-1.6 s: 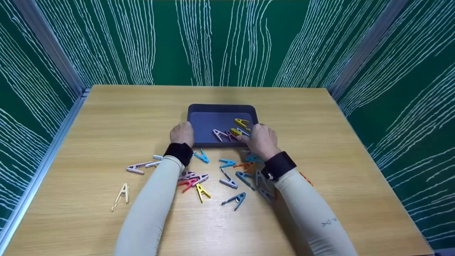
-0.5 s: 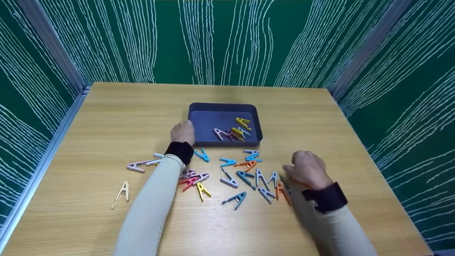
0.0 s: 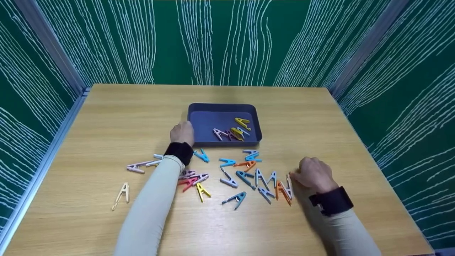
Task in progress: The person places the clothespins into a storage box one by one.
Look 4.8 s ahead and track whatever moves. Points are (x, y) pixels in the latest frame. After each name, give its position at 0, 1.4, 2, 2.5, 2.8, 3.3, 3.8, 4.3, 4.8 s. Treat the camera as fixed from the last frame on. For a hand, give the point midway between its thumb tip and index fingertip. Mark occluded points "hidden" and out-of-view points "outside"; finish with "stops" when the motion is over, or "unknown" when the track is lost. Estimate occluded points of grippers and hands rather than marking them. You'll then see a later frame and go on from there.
orange clothespin: hidden (292, 168) (263, 139) (250, 124) (246, 123) (246, 127) stops
right hand: (307, 174) (308, 169) (274, 144) (261, 131) (257, 128) (269, 128) stops

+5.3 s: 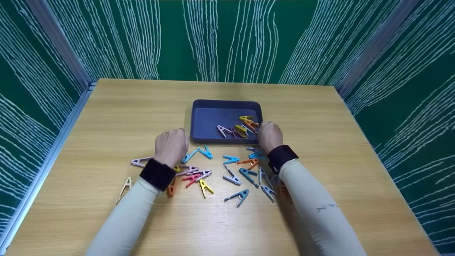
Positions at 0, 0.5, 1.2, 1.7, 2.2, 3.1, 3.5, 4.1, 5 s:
white clothespin: (161, 154) (161, 154) (165, 155) (179, 136) (204, 123) (205, 127) stops
left hand: (192, 140) (165, 151) (162, 156) (187, 142) (208, 129) (210, 127) (200, 134) (181, 152) (177, 163)

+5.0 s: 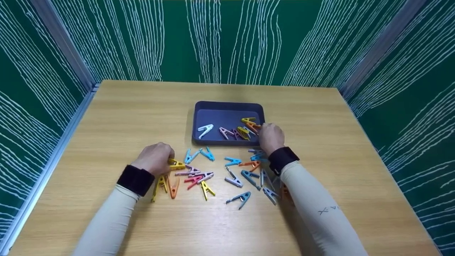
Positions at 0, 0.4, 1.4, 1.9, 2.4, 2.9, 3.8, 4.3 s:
yellow clothespin: (176, 165) (198, 143) (214, 131) stops
left hand: (179, 164) (203, 149) (223, 129) (213, 134) (197, 137) (167, 146) (166, 151) (162, 147)

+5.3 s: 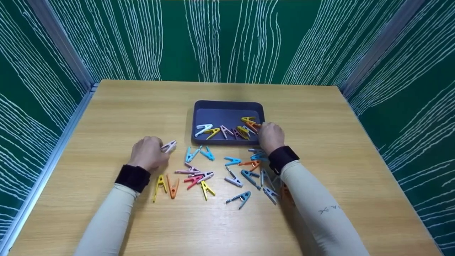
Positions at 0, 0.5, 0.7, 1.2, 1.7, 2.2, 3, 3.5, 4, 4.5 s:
pale pink clothespin: (168, 147) (195, 125) (202, 121) (207, 119) stops
yellow clothespin: (160, 185) (160, 185) (160, 185) (160, 185) (160, 185) (160, 185) (161, 182) (163, 177) (162, 168) (192, 139)
left hand: (174, 153) (200, 134) (207, 130) (215, 119) (204, 127) (183, 152) (169, 185) (168, 182) (168, 172) (196, 145)

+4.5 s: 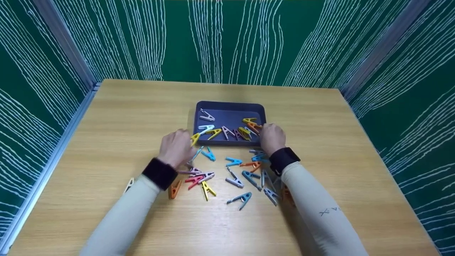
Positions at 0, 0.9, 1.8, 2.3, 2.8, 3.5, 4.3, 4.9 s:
yellow clothespin: (194, 139) (221, 131) (217, 138) stops
orange clothespin: (174, 189) (174, 189) (174, 189) (174, 189) (174, 189) (178, 193) (213, 126) (218, 119)
left hand: (198, 146) (222, 128) (211, 139) (193, 155) (178, 182) (181, 188) (219, 133) (224, 124)

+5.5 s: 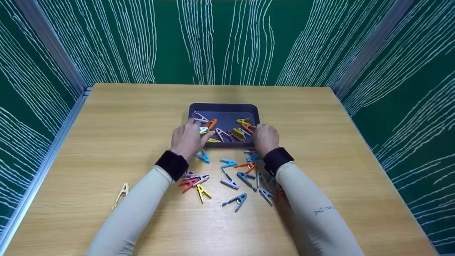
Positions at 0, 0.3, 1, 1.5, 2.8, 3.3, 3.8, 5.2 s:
light blue clothespin: (186, 158) (186, 158) (186, 158) (186, 161) (213, 131) (217, 121) (219, 127) (219, 127)
left hand: (215, 130) (209, 137) (193, 156) (187, 157) (216, 135) (221, 125) (222, 126) (192, 169)

